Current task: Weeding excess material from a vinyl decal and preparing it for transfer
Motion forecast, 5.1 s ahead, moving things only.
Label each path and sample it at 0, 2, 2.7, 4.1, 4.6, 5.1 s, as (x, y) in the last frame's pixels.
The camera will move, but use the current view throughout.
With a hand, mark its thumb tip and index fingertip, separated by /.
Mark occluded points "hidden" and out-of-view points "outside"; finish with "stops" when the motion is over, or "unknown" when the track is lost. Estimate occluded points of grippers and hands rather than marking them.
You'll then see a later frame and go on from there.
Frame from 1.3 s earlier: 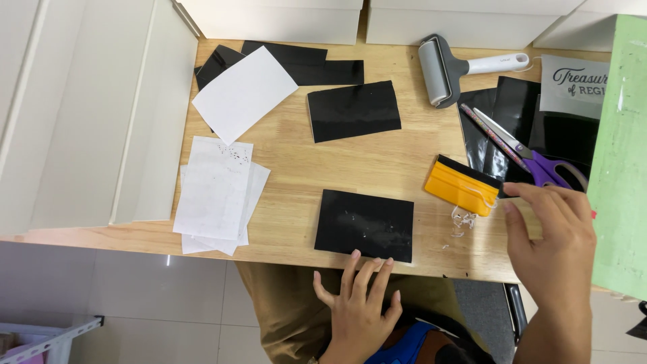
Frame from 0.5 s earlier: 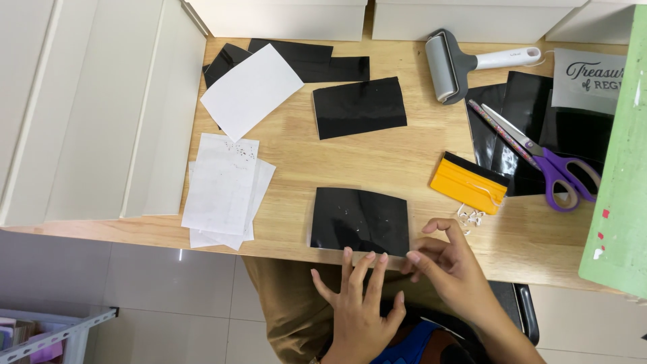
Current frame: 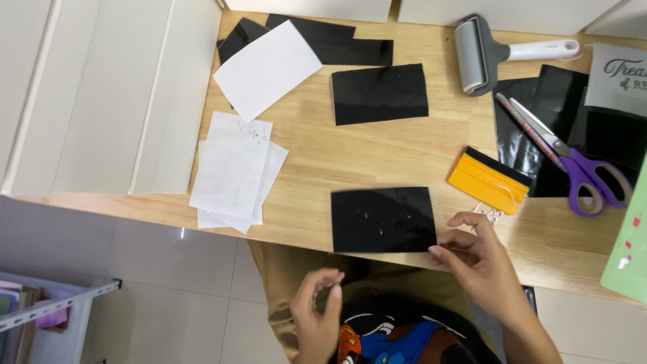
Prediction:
black vinyl decal sheet with clear backing: (383, 220) (393, 222) (405, 218) (406, 221) (404, 218) (400, 216)
left hand: (337, 286)/(339, 274) (376, 271)/(393, 273) (403, 275)/(405, 277) (396, 278)/(400, 282) (391, 273)/(386, 258) (382, 267)/(382, 235)
right hand: (435, 252)/(451, 230) (406, 250)/(394, 248) (416, 251)/(415, 253) (430, 224)/(426, 232) (418, 241)/(417, 246) (383, 268)/(389, 269)

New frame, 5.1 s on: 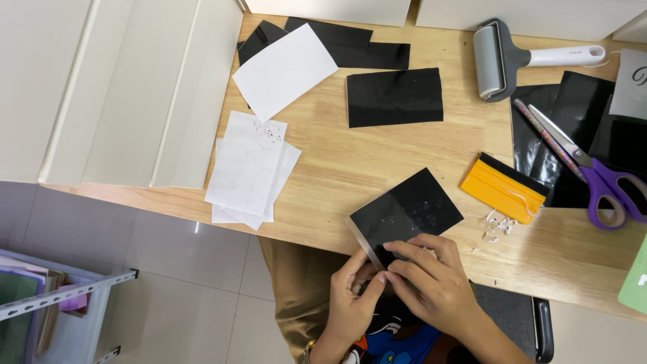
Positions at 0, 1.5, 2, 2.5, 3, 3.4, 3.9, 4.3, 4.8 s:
left hand: (386, 270)/(388, 238) (390, 280)/(376, 252) (394, 289)/(380, 245) (382, 260)/(361, 236) (378, 255)/(368, 255) (377, 256)/(367, 255) (380, 257)/(379, 256) (389, 261)/(381, 256) (389, 261)/(378, 254)
right hand: (386, 270)/(393, 271) (392, 269)/(397, 270) (391, 265)/(399, 268) (392, 258)/(398, 260) (398, 248)/(401, 252) (400, 245)/(404, 250) stops

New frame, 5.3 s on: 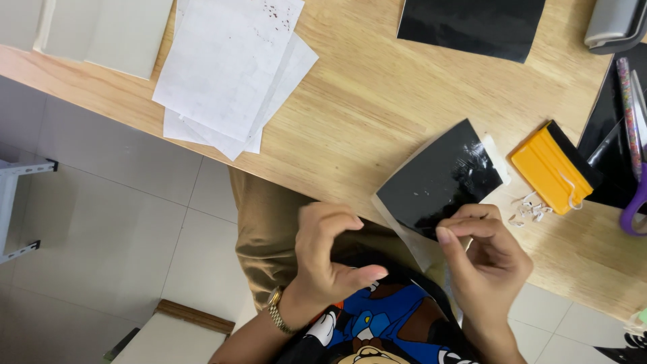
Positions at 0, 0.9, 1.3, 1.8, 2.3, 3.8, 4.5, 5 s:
black vinyl decal sheet with clear backing: (440, 182) (443, 191) (450, 193) (456, 191) (472, 201) (459, 201) (451, 192) (451, 182)
left hand: (383, 272)/(358, 226) (421, 248)/(427, 248) (436, 257)/(432, 260) (445, 251)/(446, 252) (458, 290)/(441, 250) (439, 243)/(434, 251) (445, 260)/(431, 255) (438, 239)/(435, 236)
right hand: (440, 228)/(448, 233) (450, 246)/(558, 272) (449, 250)/(454, 252) (463, 238)/(459, 244) (445, 221)/(453, 235) (465, 240)/(486, 196) (450, 242)/(447, 238) (456, 233)/(450, 236)

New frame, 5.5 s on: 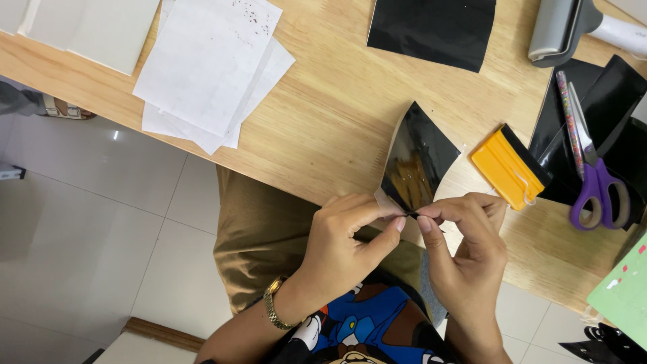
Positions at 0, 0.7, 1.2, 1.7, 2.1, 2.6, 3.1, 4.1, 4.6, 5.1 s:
black vinyl decal sheet with clear backing: (419, 167) (419, 167) (419, 165) (420, 166) (421, 167) (423, 169) (424, 171) (429, 175) stops
right hand: (422, 213)/(420, 220) (422, 215)/(416, 219) (427, 208)/(422, 213) (432, 206)/(428, 210) (436, 204)/(432, 209) (443, 201)/(437, 206) (448, 198)/(443, 203) (460, 192)/(455, 200) (464, 191)/(462, 194) (468, 190)/(466, 192)

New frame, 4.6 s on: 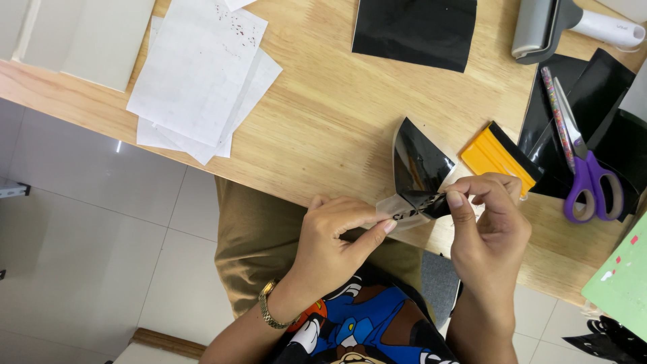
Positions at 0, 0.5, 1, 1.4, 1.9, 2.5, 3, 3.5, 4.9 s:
black vinyl decal sheet with clear backing: (419, 177) (420, 178) (422, 183) (423, 184) (405, 181) (414, 182) (416, 192) stops
left hand: (393, 223)/(391, 224) (392, 223)/(390, 225) (392, 224)/(390, 226) (391, 224)/(389, 223) (375, 214)/(361, 175) (380, 214)/(386, 186) (386, 216)/(384, 180) (385, 218)/(380, 178) (378, 215)/(374, 177)
right hand: (452, 189)/(450, 193) (456, 188)/(454, 190) (461, 187)/(458, 187) (464, 186)/(461, 188) (407, 216)/(439, 196) (421, 191)/(417, 200) (442, 182)/(434, 194) (450, 182)/(439, 193) (449, 177)/(444, 177)

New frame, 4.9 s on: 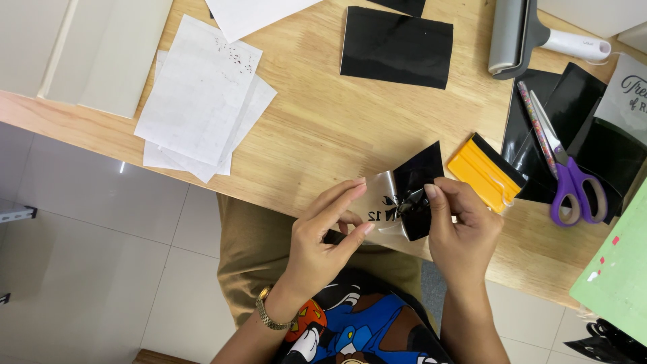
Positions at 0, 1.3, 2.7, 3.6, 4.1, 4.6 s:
right hand: (436, 185)/(431, 185) (435, 180)/(433, 182) (451, 175)/(448, 180) (454, 174)/(451, 178) (459, 174)/(456, 177) (466, 178)/(465, 179)

